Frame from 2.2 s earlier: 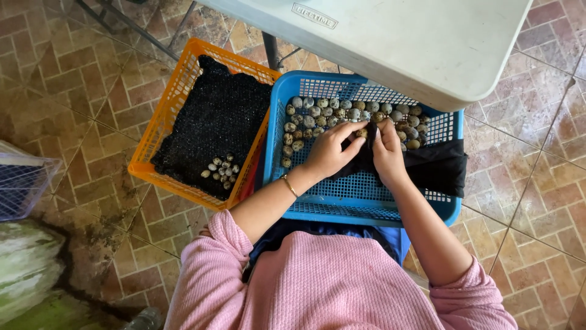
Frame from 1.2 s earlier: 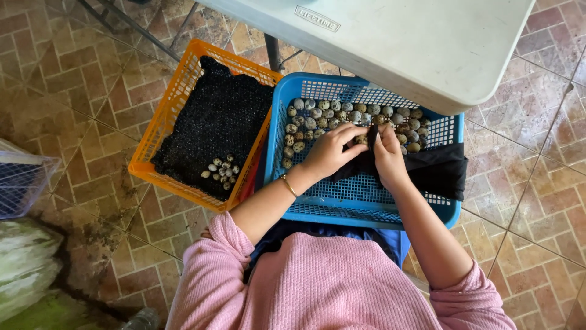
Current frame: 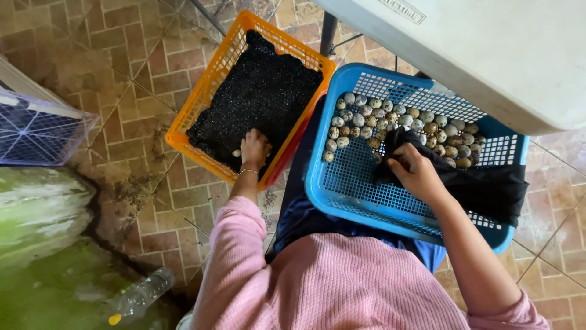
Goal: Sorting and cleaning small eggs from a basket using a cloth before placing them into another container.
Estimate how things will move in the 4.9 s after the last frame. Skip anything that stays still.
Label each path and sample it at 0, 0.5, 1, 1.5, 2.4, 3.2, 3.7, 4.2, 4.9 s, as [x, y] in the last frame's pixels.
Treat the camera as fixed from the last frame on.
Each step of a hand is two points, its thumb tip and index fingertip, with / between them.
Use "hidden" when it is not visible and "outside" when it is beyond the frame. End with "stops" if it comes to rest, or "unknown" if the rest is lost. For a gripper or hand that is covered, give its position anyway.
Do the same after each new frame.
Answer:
black cloth: [458, 185] [460, 183] [466, 183] stops
speckled quail egg: hidden hidden hidden hidden [411, 147] [414, 141] stops
left hand: [271, 145]/[265, 141] [264, 116]/[265, 114] [357, 136]/[356, 141] [355, 140]/[354, 143] [411, 153]/[418, 140] [419, 149]/[425, 128] [421, 139]/[425, 125] [419, 145]/[426, 130] [413, 149]/[426, 127]
right hand: [389, 162]/[394, 156] [394, 154]/[395, 149] [408, 149]/[407, 145] [410, 145]/[409, 142] [423, 140]/[416, 145] [432, 139]/[425, 139] [422, 141]/[424, 136] [435, 139]/[427, 142] [426, 139]/[420, 136]

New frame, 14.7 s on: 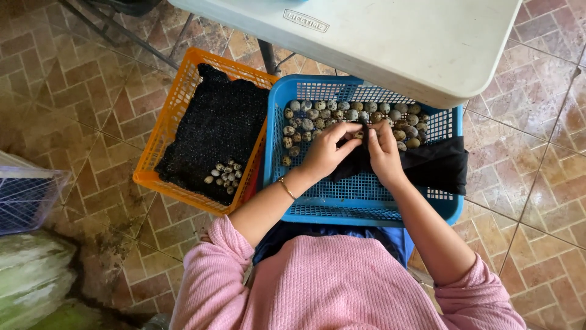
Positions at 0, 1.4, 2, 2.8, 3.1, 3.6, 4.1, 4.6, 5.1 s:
right hand: [375, 129]/[368, 133] [367, 134]/[363, 132] [368, 131]/[361, 131] [378, 126]/[372, 138] [371, 127]/[366, 137] [368, 127]/[364, 135] [363, 131]/[358, 133] [369, 124]/[365, 131] [377, 124]/[371, 130]

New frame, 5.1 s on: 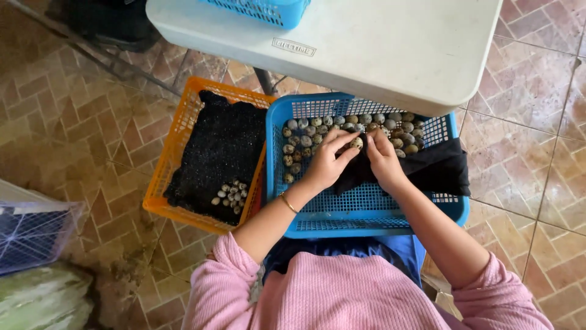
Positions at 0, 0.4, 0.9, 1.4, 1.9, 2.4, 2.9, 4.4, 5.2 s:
speckled quail egg: [356, 143] [350, 147] [348, 141] [349, 138] [355, 145] [353, 148] [354, 145] [345, 154] [352, 157]
left hand: [357, 148]/[358, 131] [358, 153]/[360, 133] [350, 147]/[352, 130] [353, 144]/[353, 128] [361, 150]/[360, 130] [361, 154]/[360, 135] [359, 150]/[358, 138] [350, 159]/[347, 150] [354, 164]/[351, 152]
right hand: [372, 136]/[367, 142] [368, 139]/[364, 143] [365, 139]/[359, 139] [360, 145]/[360, 133] [369, 139]/[365, 138] [368, 139]/[366, 142] [371, 137]/[365, 145] [358, 146]/[352, 152] [363, 144]/[360, 154]

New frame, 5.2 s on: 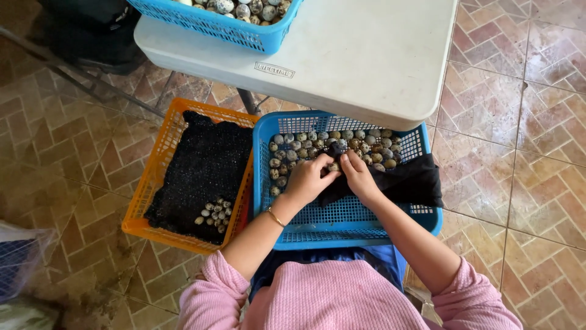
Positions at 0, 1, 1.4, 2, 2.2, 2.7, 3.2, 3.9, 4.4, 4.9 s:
speckled quail egg: [333, 167] [334, 161] [332, 165] [330, 157] [329, 155] [332, 155] [333, 159] [333, 156] [330, 154] [324, 153]
left hand: [336, 173]/[332, 162] [337, 167]/[336, 154] [335, 169]/[336, 154] [337, 158]/[336, 148] [334, 157]/[332, 146] [337, 159]/[334, 147] [336, 164]/[337, 145] [337, 160]/[336, 143] [333, 155]/[331, 148] [330, 154]/[327, 144]
right hand: [343, 156]/[341, 165] [344, 151]/[339, 159] [336, 157]/[339, 163] [344, 153]/[340, 158] [342, 156]/[337, 151] [347, 151]/[341, 154] [349, 152]/[346, 157] [345, 153]/[343, 151] [342, 153]/[341, 154] [336, 155]/[331, 147]

